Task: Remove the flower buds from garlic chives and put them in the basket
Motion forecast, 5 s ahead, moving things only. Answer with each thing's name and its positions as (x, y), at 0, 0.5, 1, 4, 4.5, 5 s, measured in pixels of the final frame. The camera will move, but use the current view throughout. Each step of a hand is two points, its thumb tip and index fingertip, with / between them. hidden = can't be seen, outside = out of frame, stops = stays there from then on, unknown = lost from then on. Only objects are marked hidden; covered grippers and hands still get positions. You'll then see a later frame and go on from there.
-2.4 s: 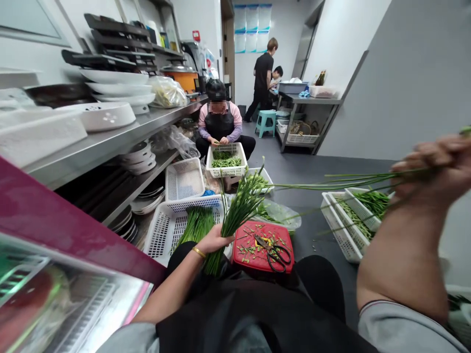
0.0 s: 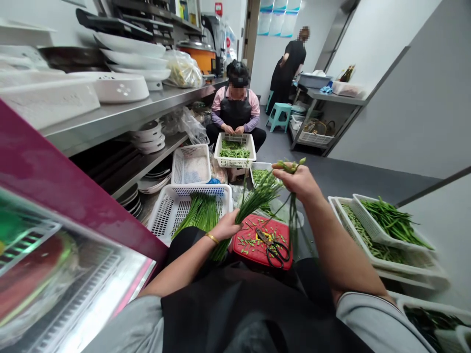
bunch of garlic chives with buds: (247, 208) (239, 203) (247, 207) (227, 202) (245, 204) (250, 200)
bunch of garlic chives with buds: (292, 201) (290, 203) (287, 205) hidden (261, 201) (266, 189)
left hand: (241, 226)/(243, 220) (234, 220)/(236, 216) (243, 224)/(243, 220) (235, 214)/(235, 211) (253, 213)/(259, 207) (255, 214)/(263, 216)

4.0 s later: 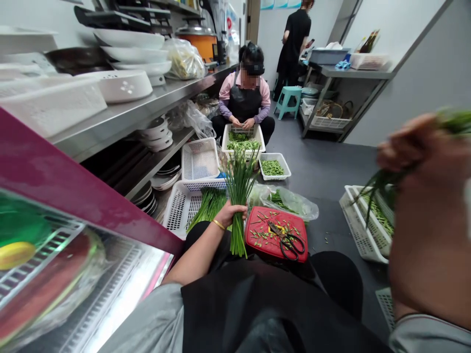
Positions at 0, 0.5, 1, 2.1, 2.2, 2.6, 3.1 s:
bunch of garlic chives with buds: (238, 196) (258, 198) (263, 194) (263, 189) (260, 192) (263, 212) (253, 192)
bunch of garlic chives with buds: hidden (277, 196) (282, 183) (290, 186) (289, 187) (287, 191) (315, 193)
left hand: (248, 208)/(247, 205) (267, 207)/(273, 201) (270, 210)/(278, 211) (278, 206)/(276, 200) (277, 203)/(274, 198) (269, 207)/(271, 202) (267, 208)/(260, 212)

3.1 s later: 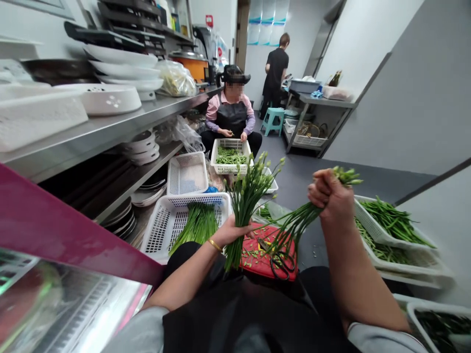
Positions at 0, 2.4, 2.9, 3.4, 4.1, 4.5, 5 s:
bunch of garlic chives with buds: (243, 211) (240, 227) (248, 226) (240, 218) (250, 220) (256, 223) (246, 228)
bunch of garlic chives with buds: (303, 214) hidden (293, 217) (367, 201) (284, 218) (288, 214) (296, 202)
left hand: (258, 229)/(250, 232) (250, 244)/(243, 244) (261, 249)/(252, 248) (253, 235)/(243, 235) (260, 237)/(253, 237) (264, 246)/(259, 241) (256, 260)/(251, 255)

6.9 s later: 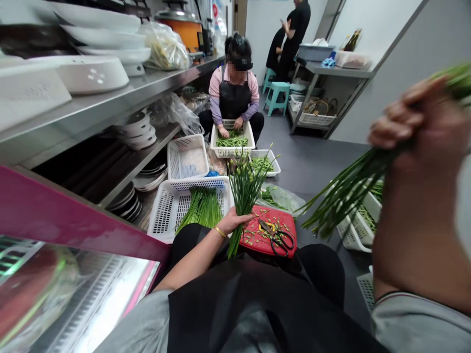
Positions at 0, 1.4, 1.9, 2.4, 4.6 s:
bunch of garlic chives with buds: (243, 201) (240, 205) (242, 208) (240, 202) (230, 197)
bunch of garlic chives with buds: (364, 172) (343, 166) (302, 176) (366, 176) (324, 184)
left hand: (254, 216)/(249, 218) (251, 218)/(246, 218) (252, 223)/(250, 218) (251, 215)/(243, 214) (241, 200)/(243, 202)
right hand: (401, 92)/(386, 118) (432, 87)/(405, 110) (330, 113)/(331, 124) (402, 118)/(359, 123) (308, 144)/(302, 155)

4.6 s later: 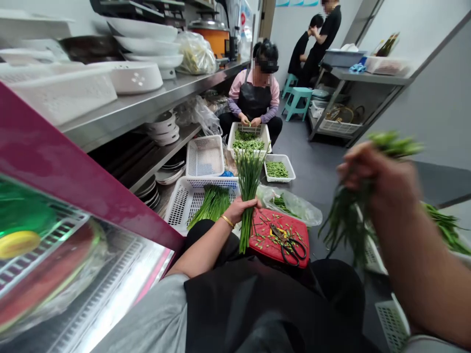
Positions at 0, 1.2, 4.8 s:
bunch of garlic chives with buds: (247, 196) (266, 204) (274, 197)
bunch of garlic chives with buds: (353, 191) (282, 196) hidden
left hand: (258, 200)/(259, 202) (277, 222)/(288, 219) (285, 212)/(275, 211)
right hand: (339, 149)/(329, 160) (272, 158)/(270, 166) unknown

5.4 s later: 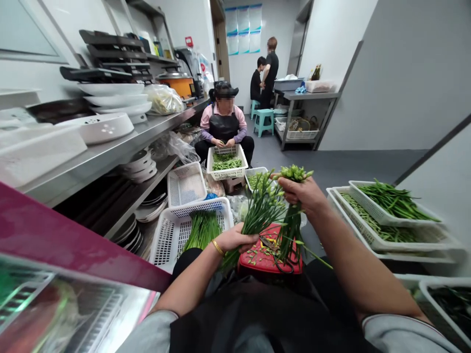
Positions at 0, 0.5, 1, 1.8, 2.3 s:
bunch of garlic chives with buds: (254, 218) (246, 222) (254, 235) (245, 224) (243, 227)
bunch of garlic chives with buds: (293, 214) (340, 180) (279, 197) (286, 199) (348, 163)
left hand: (261, 238)/(251, 245) (252, 245)/(245, 248) (247, 253)/(242, 260) (244, 246)/(245, 251) (247, 246)/(239, 249)
right hand: (273, 180)/(276, 181) (438, 110)/(420, 133) (265, 182)/(258, 183) (291, 153)/(289, 158) (359, 117)/(354, 134)

